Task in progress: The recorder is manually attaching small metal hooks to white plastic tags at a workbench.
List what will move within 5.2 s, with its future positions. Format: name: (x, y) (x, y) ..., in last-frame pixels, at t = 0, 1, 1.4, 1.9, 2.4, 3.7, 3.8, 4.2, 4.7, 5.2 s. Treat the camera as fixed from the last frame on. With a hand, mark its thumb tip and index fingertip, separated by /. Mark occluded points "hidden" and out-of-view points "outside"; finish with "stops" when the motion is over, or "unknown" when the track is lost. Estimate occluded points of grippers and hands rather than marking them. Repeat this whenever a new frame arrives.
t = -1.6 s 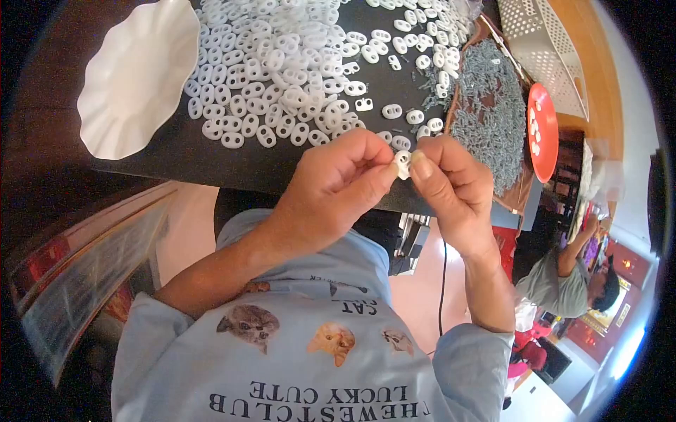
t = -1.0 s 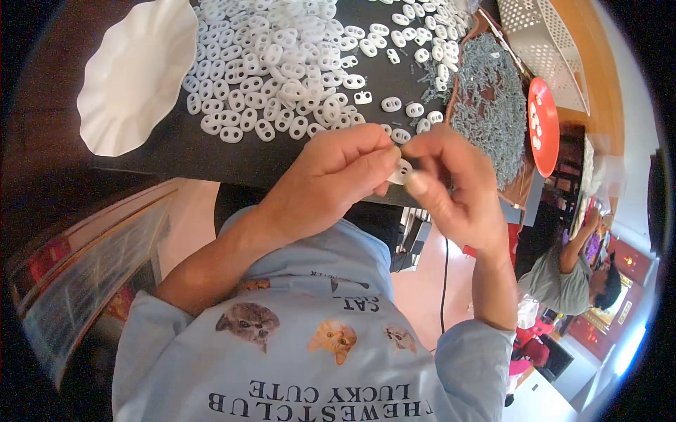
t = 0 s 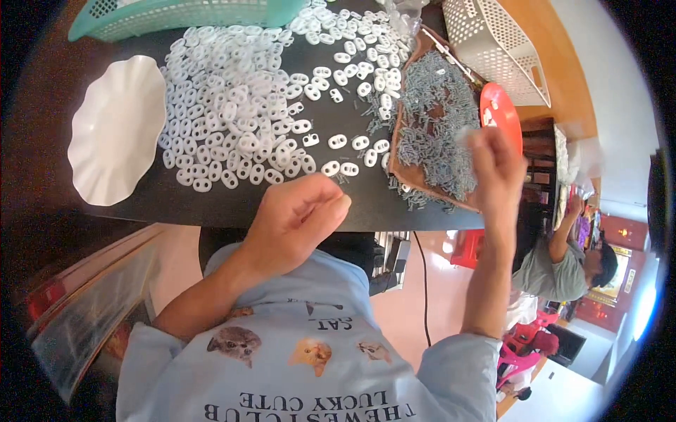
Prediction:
small white plastic insert: (311, 139) (311, 139) (311, 139) (311, 139) (311, 139) (334, 202) (335, 207) (359, 217) (354, 205) (353, 208)
left hand: (342, 205)/(337, 216) (345, 208)/(337, 217) (346, 210)/(338, 216) (348, 212)/(336, 217) (348, 214)/(337, 217) (332, 210)/(330, 200) (332, 220)/(330, 213) (351, 225)/(354, 225) (345, 208)/(343, 217) (347, 209)/(344, 216)
right hand: (473, 137)/(466, 143) (339, 89)/(334, 77) (332, 94)/(321, 82) (344, 102)/(338, 94) (338, 126)/(333, 114) (348, 205)/(350, 211) (351, 210)/(356, 212) (378, 219)/(384, 216) (452, 130)/(450, 117) (444, 137)/(443, 130)

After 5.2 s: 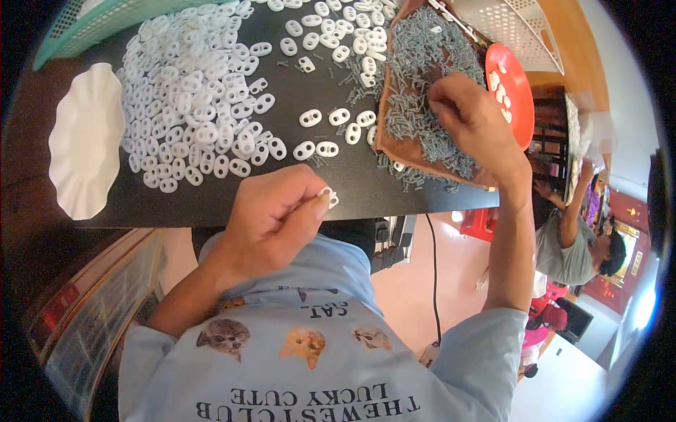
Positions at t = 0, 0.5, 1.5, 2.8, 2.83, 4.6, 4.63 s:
small white plastic insert: (330, 197) (329, 198) (317, 176) (325, 178) (324, 179) (318, 189) (318, 190)
left hand: (321, 200)/(319, 208) (320, 202)/(317, 207) (302, 176)/(326, 167) (308, 184)/(321, 195) (307, 184)/(320, 195) (303, 193)/(311, 203) (303, 192)/(312, 203)
right hand: (441, 105)/(439, 96) (441, 102)/(442, 95) (354, 169)/(348, 158) (327, 172)/(350, 172) (328, 172)/(348, 171) (311, 177)/(332, 181) (310, 177)/(331, 182)

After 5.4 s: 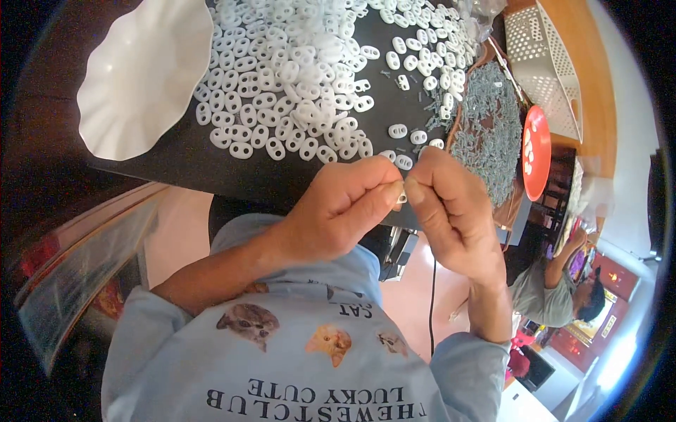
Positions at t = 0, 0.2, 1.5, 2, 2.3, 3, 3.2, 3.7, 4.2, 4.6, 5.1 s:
white oval two-hole shell: (370, 52) (370, 52) (370, 52) (370, 52) (370, 52) (370, 52) (394, 57) (423, 173) (422, 178) (418, 179) (412, 181)
right hand: (413, 187)/(417, 192) (428, 159)/(430, 160) (423, 68)/(422, 56) (411, 81)/(410, 64) (386, 60)/(386, 45) (376, 54)/(384, 44) (403, 65)/(415, 64) (432, 171)/(436, 177) (430, 174)/(434, 179) (425, 174)/(432, 181) (416, 175)/(422, 184)

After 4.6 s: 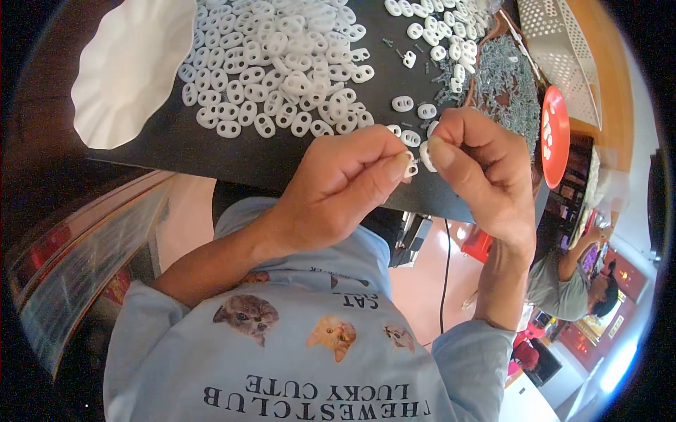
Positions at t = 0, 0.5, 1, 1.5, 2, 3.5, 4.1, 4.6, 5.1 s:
small white plastic insert: (411, 165) (409, 164) (405, 156) (411, 182) (414, 181) hidden hidden hidden hidden
white oval two-hole shell: (427, 156) (419, 158) (418, 148) (417, 171) (418, 175) (415, 180) (412, 184) stops
left hand: (398, 166)/(402, 179) (399, 163)/(403, 180) (394, 152)/(402, 173) (402, 153)/(402, 177) (411, 165)/(401, 183) (407, 168)/(398, 185) (401, 172)/(393, 186) (395, 176)/(384, 187) (395, 174)/(391, 188)
right hand: (435, 151)/(443, 159) (424, 151)/(432, 162) (393, 173)/(415, 141) (401, 195)/(418, 154) (405, 191)/(417, 155) (397, 198)/(418, 160) (391, 195)/(415, 167) (390, 198)/(407, 170) (407, 203)/(425, 177)

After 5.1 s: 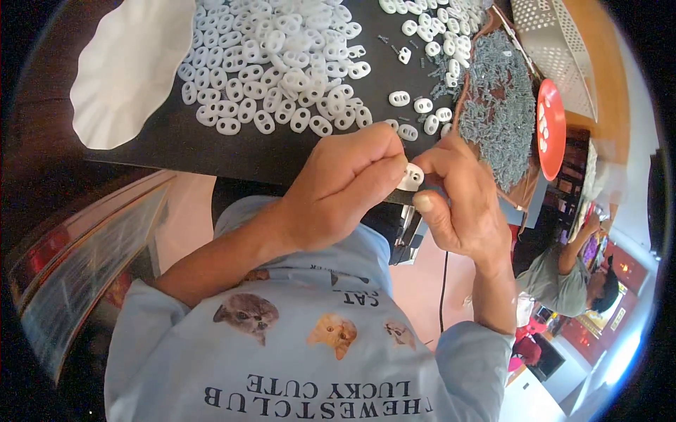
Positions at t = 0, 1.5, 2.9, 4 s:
white oval two-hole shell: (409, 27) (409, 27) (405, 28) (368, 49)
left hand: (394, 166)/(390, 181) (415, 184)/(401, 187) (417, 199)/(404, 198) (415, 199)/(405, 196)
right hand: (407, 196)/(424, 169) (430, 27)/(434, 18) (415, 36)/(406, 23) (391, 55)/(383, 38)

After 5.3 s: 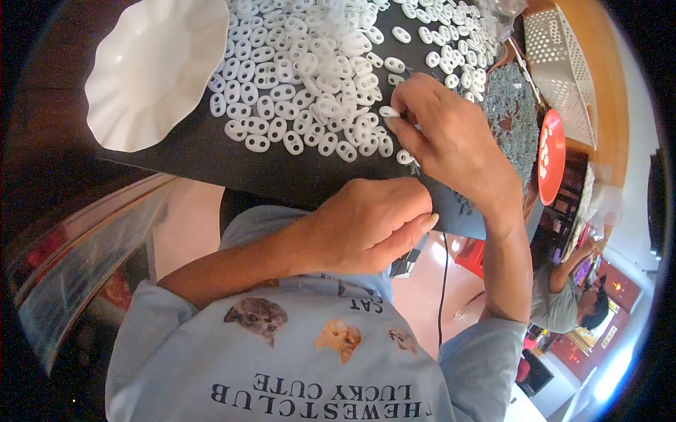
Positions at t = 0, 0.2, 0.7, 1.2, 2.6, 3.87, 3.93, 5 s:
white oval two-hole shell: (389, 112) (400, 116) (440, 169) (428, 176) (395, 116) stops
small white plastic insert: (396, 79) (396, 79) (396, 79) (396, 79) (396, 79) (424, 199) (421, 199) (424, 193)
left hand: (424, 223)/(419, 218) (425, 218)/(420, 213) (420, 189)/(416, 192) (421, 187)/(419, 189) (421, 204)/(420, 206) (414, 211)/(408, 207) (413, 208)/(406, 205) (414, 199)/(406, 202)
right hand: (404, 119)/(410, 107) (412, 122)/(422, 120) (445, 172)/(448, 171) (443, 178)/(444, 179) (416, 87)/(417, 75) (434, 213)/(439, 207) (436, 210)/(440, 204) (433, 83)/(439, 75)

